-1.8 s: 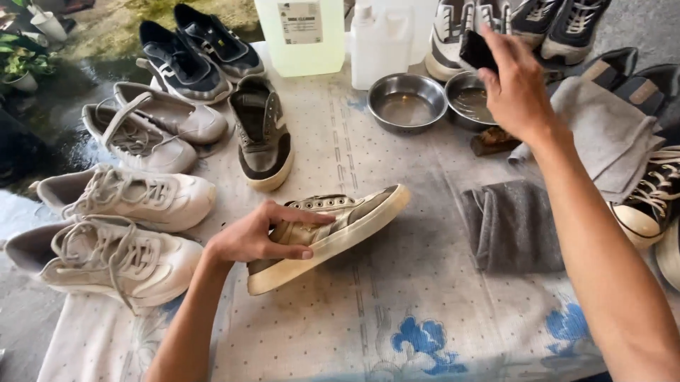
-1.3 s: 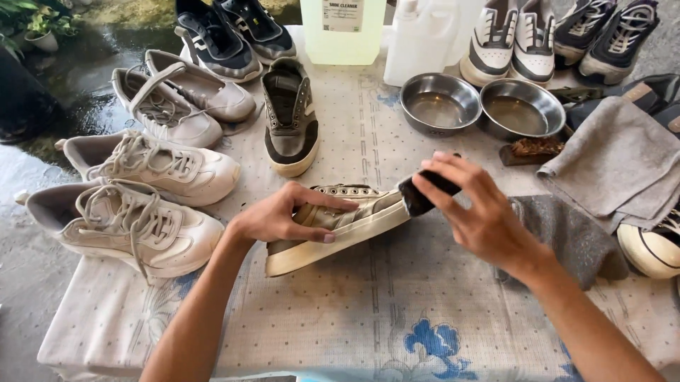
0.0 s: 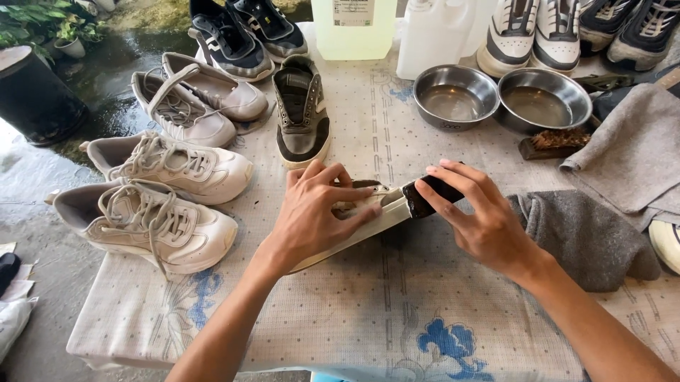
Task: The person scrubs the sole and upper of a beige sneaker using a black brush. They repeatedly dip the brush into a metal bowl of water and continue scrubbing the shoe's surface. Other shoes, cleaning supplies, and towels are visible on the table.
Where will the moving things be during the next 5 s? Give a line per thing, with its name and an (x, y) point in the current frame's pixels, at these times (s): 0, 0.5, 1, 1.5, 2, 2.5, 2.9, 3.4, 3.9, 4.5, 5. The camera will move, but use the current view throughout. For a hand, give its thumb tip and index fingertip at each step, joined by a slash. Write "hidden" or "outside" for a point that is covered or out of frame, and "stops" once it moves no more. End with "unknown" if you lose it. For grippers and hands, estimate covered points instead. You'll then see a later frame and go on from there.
black scrub brush: (433, 191) (435, 189) (434, 190) (434, 186) (435, 193) (420, 200) (420, 200) (423, 196) (449, 172) (416, 194) (425, 190)
left hand: (380, 213)/(372, 196) (378, 219)/(376, 207) (365, 194)/(374, 179) (363, 200)/(371, 193) (376, 214)/(376, 197) (373, 213)/(376, 207) (374, 212)/(377, 208) (376, 214)/(376, 212) (379, 216)/(377, 213) (382, 217)/(377, 217) (377, 213)/(375, 213)
right hand: (453, 196)/(414, 189) (452, 197)/(412, 188) (448, 198)/(413, 188) (455, 203)/(410, 186) (411, 233)/(409, 194) (397, 232)/(401, 192) (399, 224)/(406, 185) (402, 221)/(403, 185) (429, 191)/(426, 164) (411, 209)/(404, 179) (410, 218)/(407, 181)

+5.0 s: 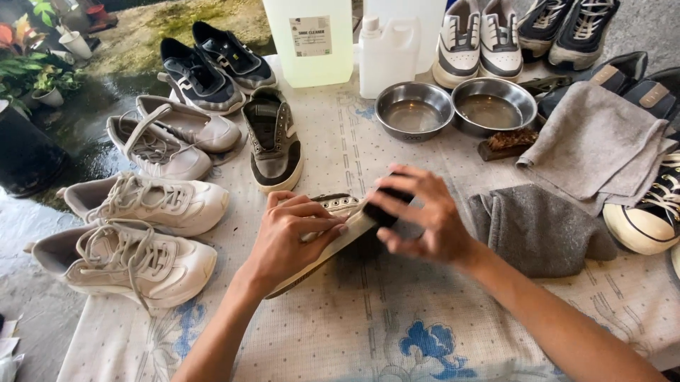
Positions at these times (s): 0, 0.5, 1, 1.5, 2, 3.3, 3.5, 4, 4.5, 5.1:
black scrub brush: (390, 201) (424, 176) (413, 185) (398, 199) (413, 177) (410, 184) (418, 174) (406, 190) (422, 179) (419, 182)
left hand: (346, 227)/(345, 228) (345, 224)/(344, 226) (345, 226)/(346, 229) (347, 230)/(362, 234) (346, 232)/(363, 232) (342, 233)/(361, 229) stops
right hand: (380, 229)/(373, 195) (406, 196)/(409, 168) (401, 203)/(396, 176) (393, 216)/(384, 186) (405, 190)/(394, 174) (398, 202)/(395, 172) (403, 192)/(404, 162) (396, 205)/(397, 169) (403, 196)/(407, 163) (413, 205)/(415, 146)

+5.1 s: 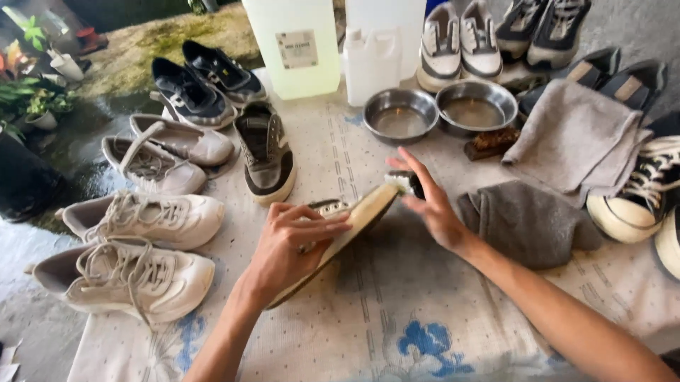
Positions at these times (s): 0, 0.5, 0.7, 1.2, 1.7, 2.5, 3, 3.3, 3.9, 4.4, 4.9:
black scrub brush: (407, 184) (402, 182) (400, 184) (393, 193) (409, 180) (388, 198) (400, 188) (388, 198) (403, 180) (390, 203) (407, 183)
right hand: (402, 206)/(401, 149) (402, 195)/(394, 163) (398, 200)/(388, 169) (384, 212)/(382, 180) (394, 199)/(397, 171) (382, 211)/(374, 182) (387, 204)/(385, 176) (378, 220)/(373, 189) (394, 188)/(386, 170) (388, 210)/(376, 185) (398, 183)/(387, 174)

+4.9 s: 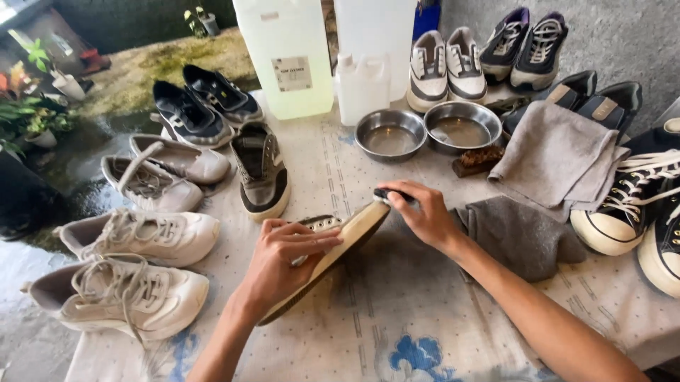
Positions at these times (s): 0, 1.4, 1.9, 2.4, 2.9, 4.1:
black scrub brush: (394, 195) (392, 192) (380, 205) (358, 230) (386, 190) (383, 203)
right hand: (386, 195)/(375, 186) (378, 208)/(377, 182) (369, 224)/(366, 194) (350, 255)/(346, 217) (373, 206)/(369, 181) (373, 217)/(371, 188)

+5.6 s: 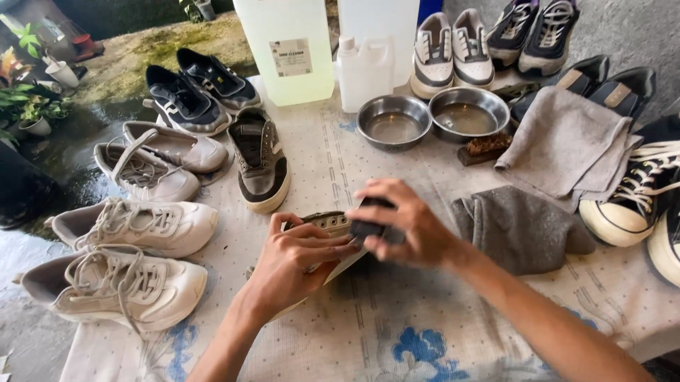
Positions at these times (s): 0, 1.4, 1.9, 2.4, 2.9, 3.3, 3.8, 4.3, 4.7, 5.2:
black scrub brush: (371, 219) (394, 189) (380, 198) (379, 218) (395, 190) (401, 187) (389, 197) (401, 188) (399, 189) (394, 192)
left hand: (344, 258)/(358, 248) (342, 259)/(334, 254) (344, 261)/(334, 253) (342, 257)/(335, 258) (339, 253)/(331, 255) (339, 252)/(331, 254) (339, 252)/(330, 256) (337, 249)/(329, 251) stops
right hand: (368, 240)/(354, 210) (381, 205)/(375, 184) (373, 216)/(361, 194) (380, 221)/(361, 199) (396, 189)/(379, 176) (391, 185)/(378, 174) (382, 209)/(372, 185) stops

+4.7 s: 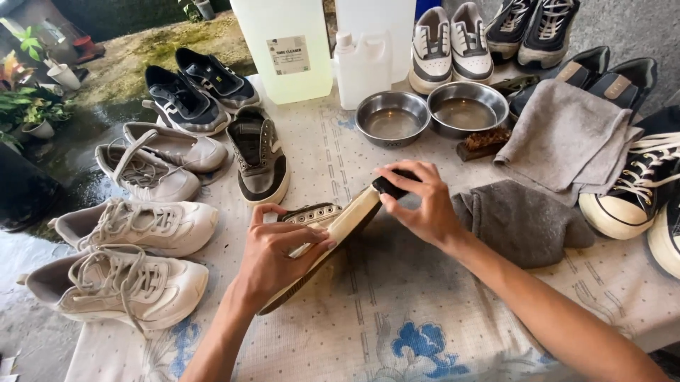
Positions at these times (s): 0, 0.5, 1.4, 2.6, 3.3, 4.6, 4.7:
black scrub brush: (395, 184) (390, 187) (372, 207) (391, 182) (400, 191) (392, 196) (405, 188)
left hand: (333, 242)/(325, 245) (331, 243)/(325, 246) (328, 241)/(321, 247) (333, 250)/(325, 240) (339, 271)/(331, 262) (336, 263)/(325, 252) (338, 263)/(328, 254)
right hand: (379, 202)/(375, 178) (379, 206)/(373, 181) (357, 234)/(354, 203) (384, 178)/(374, 163) (395, 195)/(381, 181) (377, 219)/(372, 194) (388, 196)/(385, 179)

